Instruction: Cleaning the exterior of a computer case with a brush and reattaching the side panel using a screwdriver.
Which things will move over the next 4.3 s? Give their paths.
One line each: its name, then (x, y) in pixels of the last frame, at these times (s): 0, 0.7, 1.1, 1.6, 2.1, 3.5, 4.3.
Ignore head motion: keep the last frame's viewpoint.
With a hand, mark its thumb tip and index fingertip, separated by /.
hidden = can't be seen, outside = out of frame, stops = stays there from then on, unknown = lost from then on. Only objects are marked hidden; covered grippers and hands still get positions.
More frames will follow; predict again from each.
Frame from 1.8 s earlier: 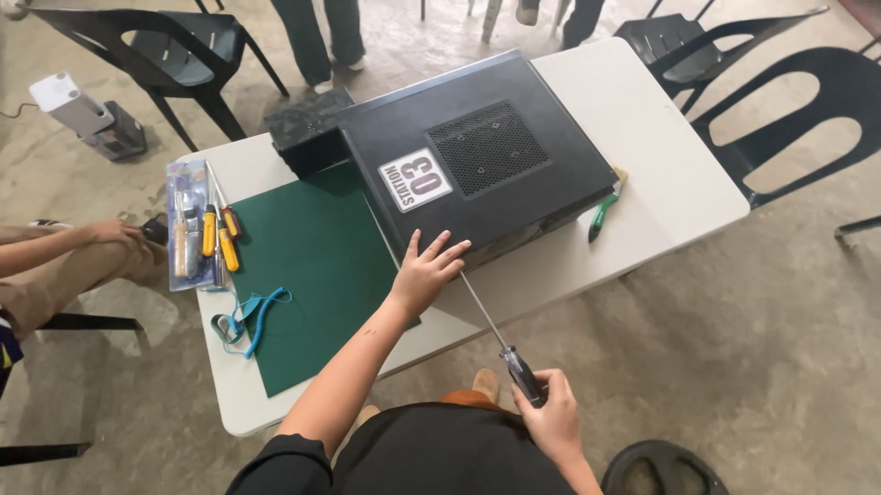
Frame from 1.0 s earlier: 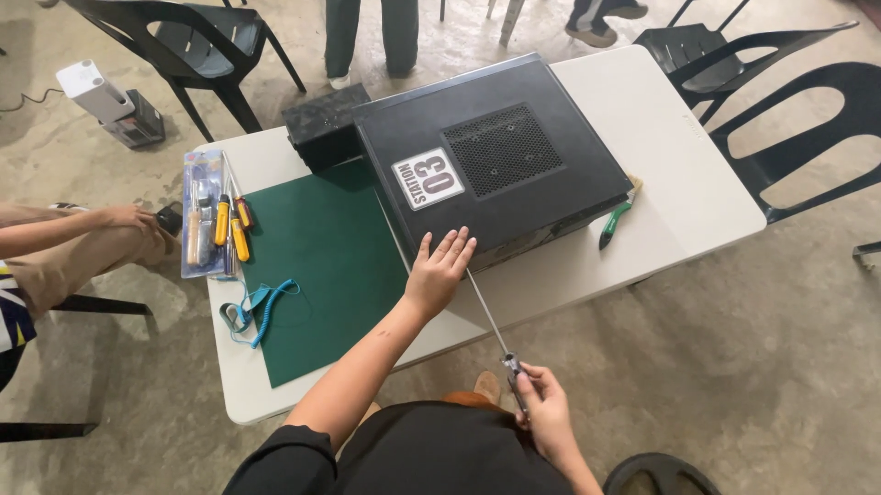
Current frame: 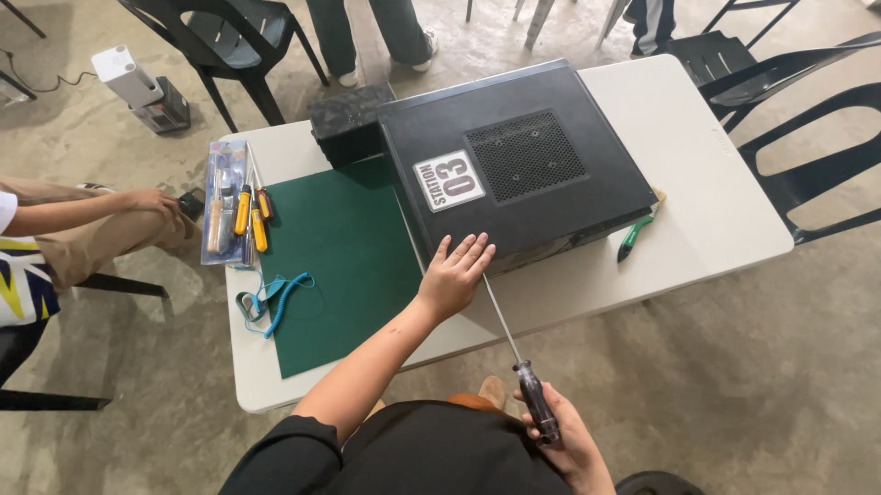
long black-handled screwdriver: (520, 363) (513, 365) (517, 361) (514, 364) (522, 378) (368, 249) (366, 227)
left hand: (473, 268)/(494, 249) (466, 268)/(493, 249) (467, 268)/(493, 248) (462, 272)/(490, 249) (464, 296)/(483, 267) (385, 257)/(379, 241) (420, 247)/(423, 239)
right hand: (545, 386)/(525, 385) (534, 386)/(513, 396) (517, 399)/(532, 382) (536, 384)/(515, 381) (541, 402)/(519, 407) (648, 353)/(655, 327) (596, 241)/(614, 215)

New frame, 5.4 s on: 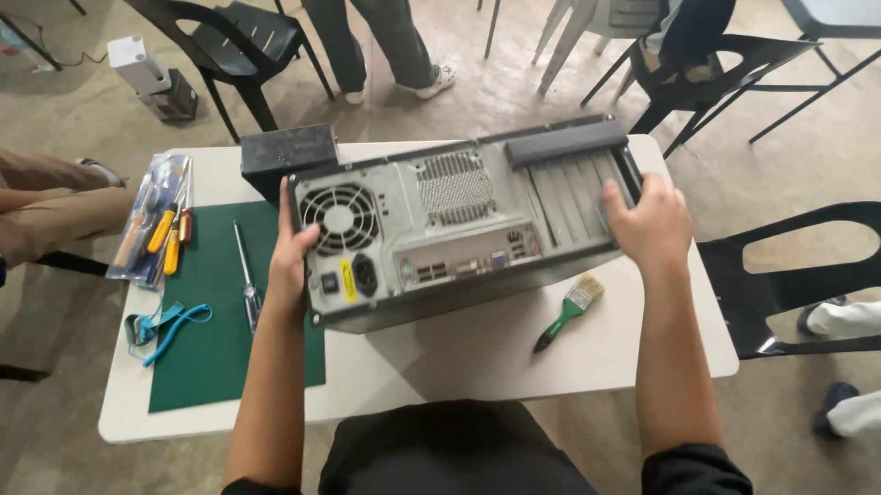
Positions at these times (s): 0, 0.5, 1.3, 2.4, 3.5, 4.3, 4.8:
black computer case: (465, 227) (469, 220) (479, 217) (473, 214) (482, 210) (488, 214) (480, 207)
green-handled paintbrush: (569, 312) (569, 312) (654, 171) (507, 187) (553, 204) (421, 256) (447, 255)
left hand: (324, 231)/(291, 179) (309, 210)/(287, 163) (424, 90)/(416, 90) (428, 114)/(421, 121) (423, 118)/(416, 125) (416, 110)/(413, 116) (423, 116)/(420, 117)
right hand: (605, 184)/(640, 185) (589, 322)/(571, 300) (677, 176)/(674, 154) (485, 236)/(482, 220) (500, 225)/(485, 216) (418, 262)/(400, 248) (420, 265)/(402, 257)

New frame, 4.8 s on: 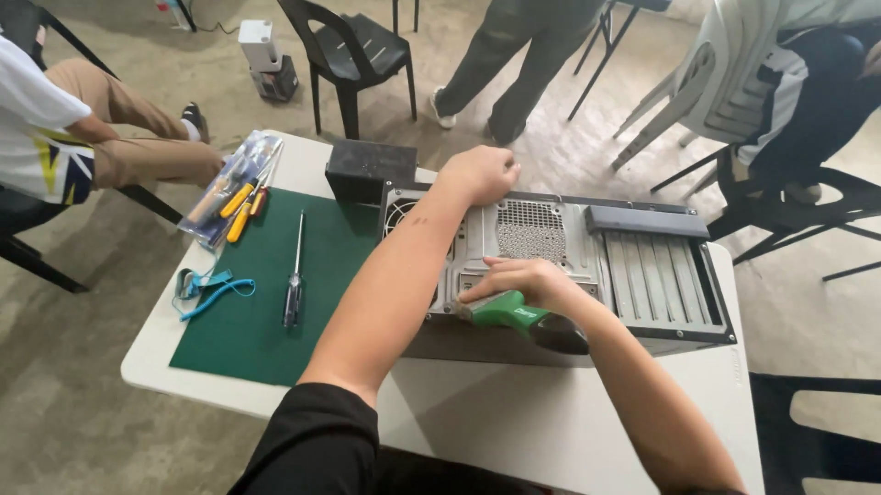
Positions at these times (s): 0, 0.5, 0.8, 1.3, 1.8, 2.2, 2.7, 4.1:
green-handled paintbrush: (512, 313) (532, 277) (591, 265) (527, 304) (606, 293) (603, 290) (597, 228) (559, 241)
right hand: (486, 317)/(471, 304) (516, 332)/(503, 297) (567, 320)/(563, 287) (499, 318)/(490, 298) (541, 314)/(539, 298) (547, 310)/(543, 297) (528, 271)/(512, 242) (508, 240)/(517, 251)

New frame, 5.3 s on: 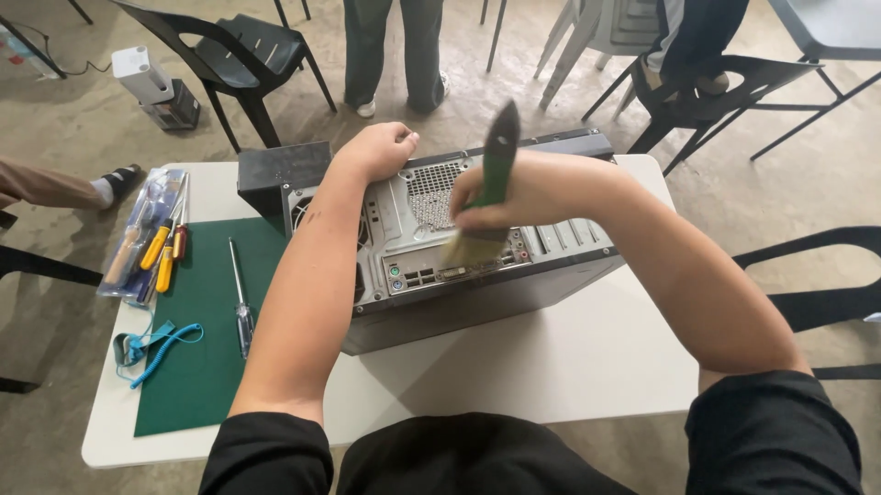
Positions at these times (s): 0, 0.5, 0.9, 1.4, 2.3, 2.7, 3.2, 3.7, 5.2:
black computer case: (465, 241) (463, 238) (468, 239) (469, 237) (468, 235) (474, 237) (463, 236) (470, 236) (476, 226)
green-handled paintbrush: (489, 197) (505, 198) (543, 204) (545, 206) (565, 224) (496, 225) (502, 218) (433, 186) (395, 240)
left hand: (416, 135)/(415, 138) (416, 136)/(414, 139) (415, 135)/(412, 139) (413, 134)/(410, 136) (414, 135)/(410, 142) (416, 136)/(414, 138) (417, 138)/(418, 132) (421, 135)/(414, 143) (424, 148)/(422, 155)
right hand: (462, 234)/(464, 227) (477, 225)/(462, 211) (512, 219)/(503, 218) (517, 214)/(514, 221) (509, 254)/(506, 253) (452, 274)/(451, 242) (507, 248)/(504, 215) (417, 244)/(399, 213) (388, 308)/(373, 250)

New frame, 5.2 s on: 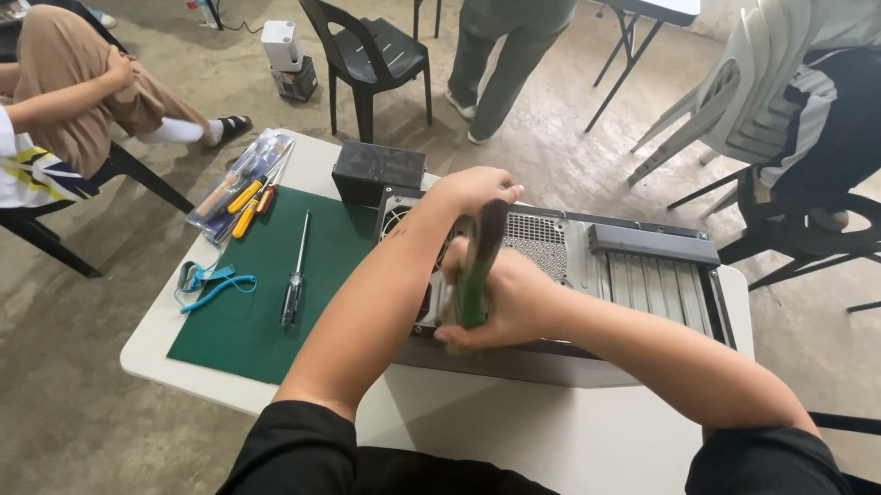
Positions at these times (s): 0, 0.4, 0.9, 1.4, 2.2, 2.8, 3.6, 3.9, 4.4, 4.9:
green-handled paintbrush: (472, 282) (476, 283) (463, 314) (462, 307) (454, 279) (460, 320) (466, 260) (470, 268) (464, 265) (469, 259)
right hand: (442, 346)/(448, 285) (456, 342)/(451, 275) (450, 355)/(443, 291) (445, 336)/(442, 278) (442, 320)/(443, 265) (442, 345)/(437, 292) (448, 322)/(453, 252) (447, 318)/(453, 263) (436, 317)/(438, 264) (450, 332)/(445, 269)

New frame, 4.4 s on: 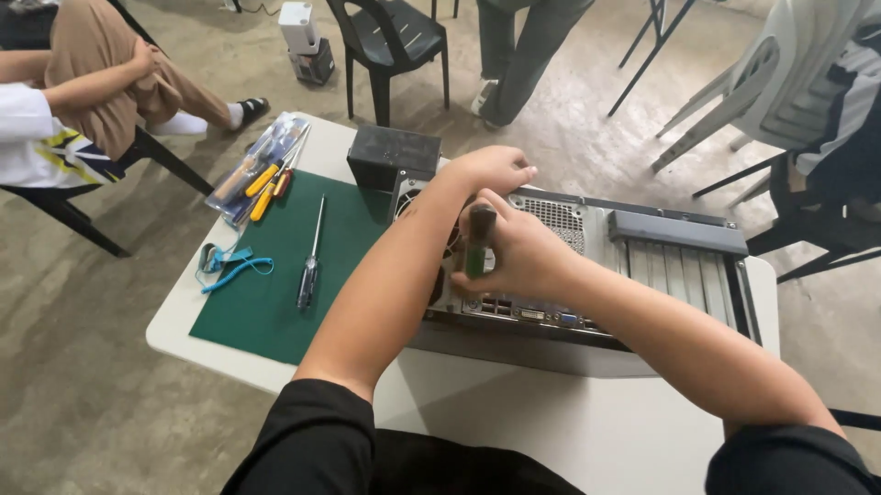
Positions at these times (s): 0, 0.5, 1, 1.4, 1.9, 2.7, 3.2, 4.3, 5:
green-handled paintbrush: (476, 250) (481, 244) (474, 252) (480, 263) (492, 266) (513, 272) (494, 280) (477, 317) (487, 261)
right hand: (447, 302)/(449, 249) (460, 317)/(457, 254) (447, 340)/(441, 276) (451, 299)/(460, 241) (448, 314)/(451, 251) (460, 311)/(459, 249) (456, 307)/(458, 251) (455, 324)/(448, 275) (456, 300)/(456, 241)

